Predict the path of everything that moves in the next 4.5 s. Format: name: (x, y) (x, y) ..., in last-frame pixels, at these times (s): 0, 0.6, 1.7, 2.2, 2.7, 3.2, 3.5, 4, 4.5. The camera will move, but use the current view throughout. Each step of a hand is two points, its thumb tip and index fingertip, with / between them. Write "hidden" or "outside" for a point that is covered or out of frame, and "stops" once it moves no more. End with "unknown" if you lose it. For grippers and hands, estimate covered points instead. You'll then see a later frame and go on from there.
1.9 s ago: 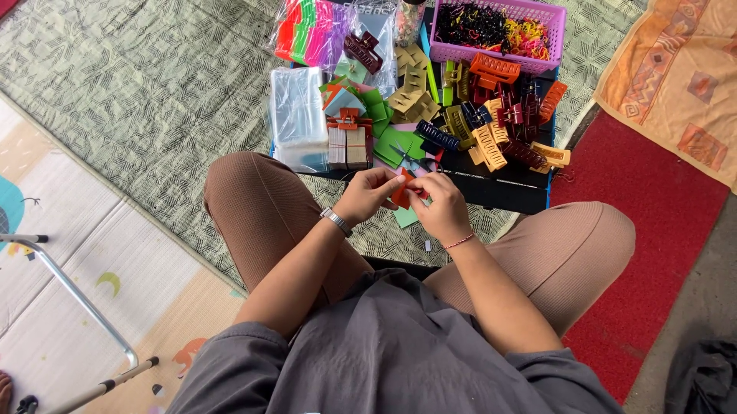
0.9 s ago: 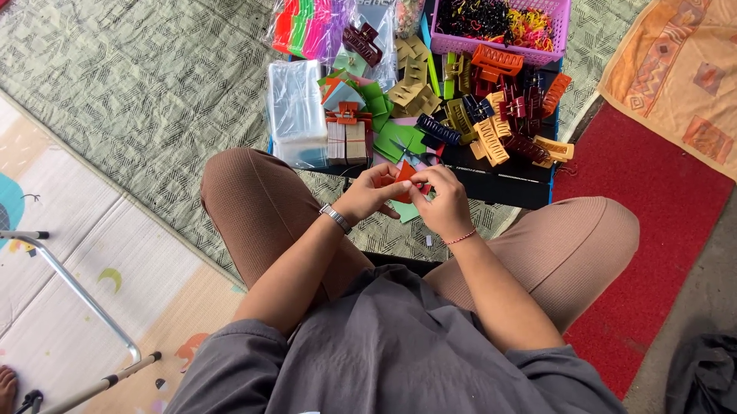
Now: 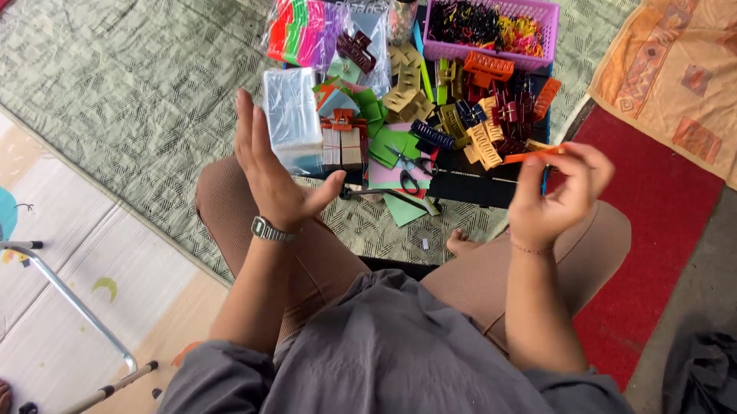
orange paper card: (532, 154) (405, 188) (384, 173) (381, 167) (343, 108) (331, 101) (335, 107) (341, 110) (341, 110)
left hand: (344, 167)/(261, 108) (394, 194)/(397, 185) (378, 183)/(380, 158) (371, 173)/(365, 156) (366, 173)/(348, 137) (362, 176)/(345, 137) (364, 176)/(346, 135) (366, 172)/(350, 143) (387, 172)/(387, 161)
right hand: (533, 155)/(543, 156) (403, 193)/(408, 192) (442, 318)/(375, 308) (389, 161)/(384, 157) (360, 106)/(356, 101) (349, 94)/(347, 92) (350, 103)/(348, 100) (379, 115)/(377, 111) (406, 201)/(421, 169)

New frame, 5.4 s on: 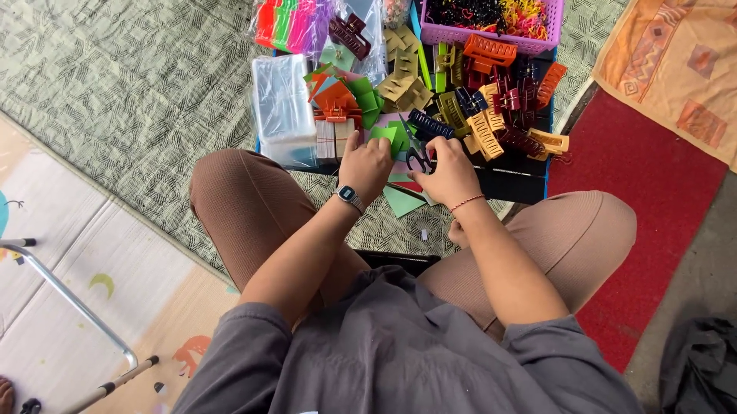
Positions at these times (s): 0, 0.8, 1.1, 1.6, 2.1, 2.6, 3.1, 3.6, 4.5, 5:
green paper card: (386, 138) (404, 121) (426, 140) (420, 144) (419, 154) (420, 155) (413, 163) (413, 166) stops
left hand: (385, 158)/(381, 153) (378, 137)/(381, 136) (398, 152)/(400, 134) (405, 151)/(401, 150) (403, 154)/(388, 129) (401, 152)/(388, 131) (412, 169)/(398, 137) (409, 171)/(398, 147) (405, 175)/(396, 144) (404, 174)/(391, 146)
right hand: (413, 177)/(429, 151) (402, 150)/(411, 138) (421, 148)/(425, 146) (423, 150)/(424, 146) (432, 154)/(447, 141) (433, 154)/(449, 138) (427, 160)/(443, 141) (413, 177)/(427, 145) (417, 175)/(428, 140) (413, 177)/(424, 155)

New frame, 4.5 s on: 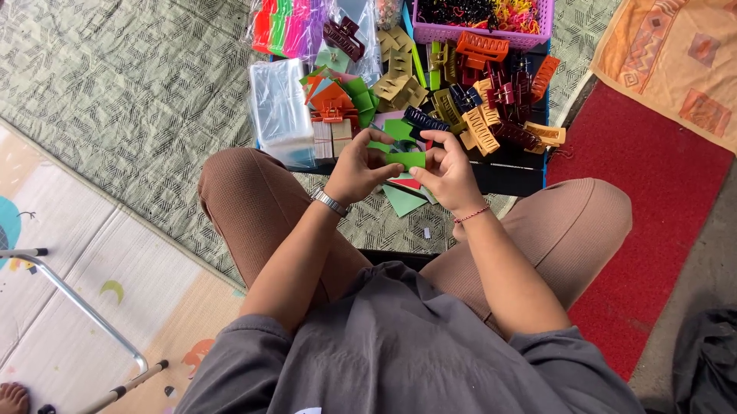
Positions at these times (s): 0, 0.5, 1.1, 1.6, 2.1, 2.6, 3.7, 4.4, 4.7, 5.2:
green paper card: (405, 160) (408, 160) (372, 140) (389, 148) (390, 155) (386, 144) (376, 144) (383, 133) (382, 133) (390, 142)
black-handled scissors: (403, 146) (403, 146) (392, 152) (389, 159) (399, 142) (417, 148) (435, 154) (401, 171) (393, 188) (395, 186)
left hand: (399, 171)/(390, 140) (399, 170)/(385, 142) (376, 143)/(364, 125) (381, 156)/(381, 147) (383, 163)/(385, 149) (379, 156)/(380, 132) (391, 165)/(381, 177) (378, 140)/(373, 160) (376, 139)/(370, 160) (382, 151)/(372, 169)
right hand: (411, 170)/(422, 135) (408, 173)/(418, 150) (409, 165)/(411, 151) (395, 168)/(407, 161) (409, 159)/(405, 148) (418, 174)/(424, 137) (421, 154)/(431, 150) (398, 187)/(399, 163) (391, 200)/(388, 179) (392, 197)/(389, 179)

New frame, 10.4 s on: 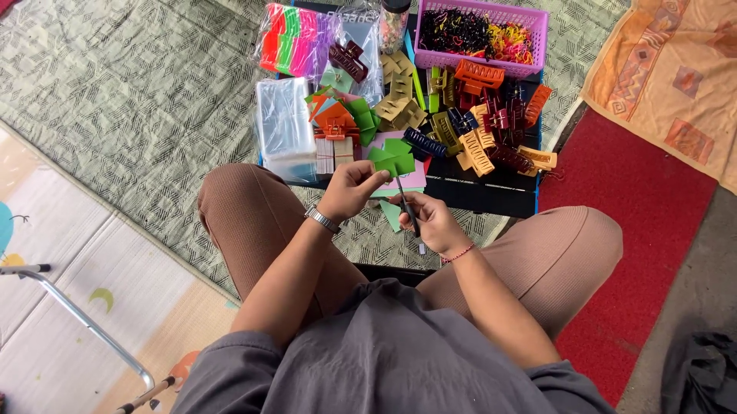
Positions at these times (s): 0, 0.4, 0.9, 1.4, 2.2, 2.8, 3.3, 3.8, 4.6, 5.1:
green paper card: (394, 166) (384, 148) (377, 145) (384, 166) (383, 170) (405, 166) (403, 185) (412, 182) (396, 171) (398, 172)
black-handled scissors: (405, 202) (410, 200) (406, 170) (404, 162) (432, 146) stops
left hand: (389, 174)/(375, 191) (377, 158)/(372, 177) (377, 158)/(366, 172) (378, 174)/(365, 174) (384, 191)/(373, 152) unknown
right hand: (397, 216)/(394, 201) (397, 211)/(397, 192) (410, 187)/(424, 163) (410, 178)/(413, 173) (401, 172)/(397, 166) (423, 164)/(421, 162) (408, 186)/(412, 184) (417, 183)/(421, 179) (407, 178)/(409, 167) (402, 175)/(409, 165)

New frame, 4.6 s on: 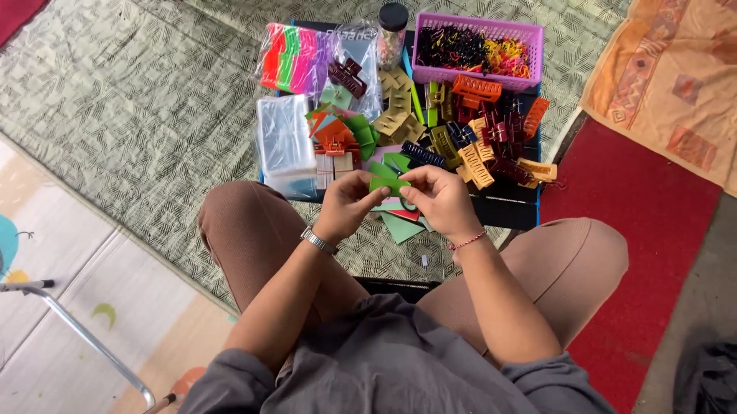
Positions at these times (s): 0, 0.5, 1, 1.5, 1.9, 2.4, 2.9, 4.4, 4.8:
green paper card: (389, 184) (390, 185) (389, 174) (388, 181) (384, 184) (385, 183) (385, 145) (334, 131) (334, 131)
left hand: (387, 192)/(382, 184) (383, 177)/(371, 183) (375, 174)/(371, 180) (382, 182)/(378, 185) (389, 192)/(383, 187) (378, 186)/(378, 179) (381, 206)/(369, 203) (376, 194)/(364, 174) (391, 230)/(377, 228)
right hand: (399, 191)/(401, 180) (394, 188)/(400, 178) (397, 188)/(408, 179) (390, 188)/(392, 179) (392, 187)/(392, 183) (394, 185)/(393, 178) (397, 141)/(396, 135) (382, 148)/(382, 145) (384, 192)/(388, 186)

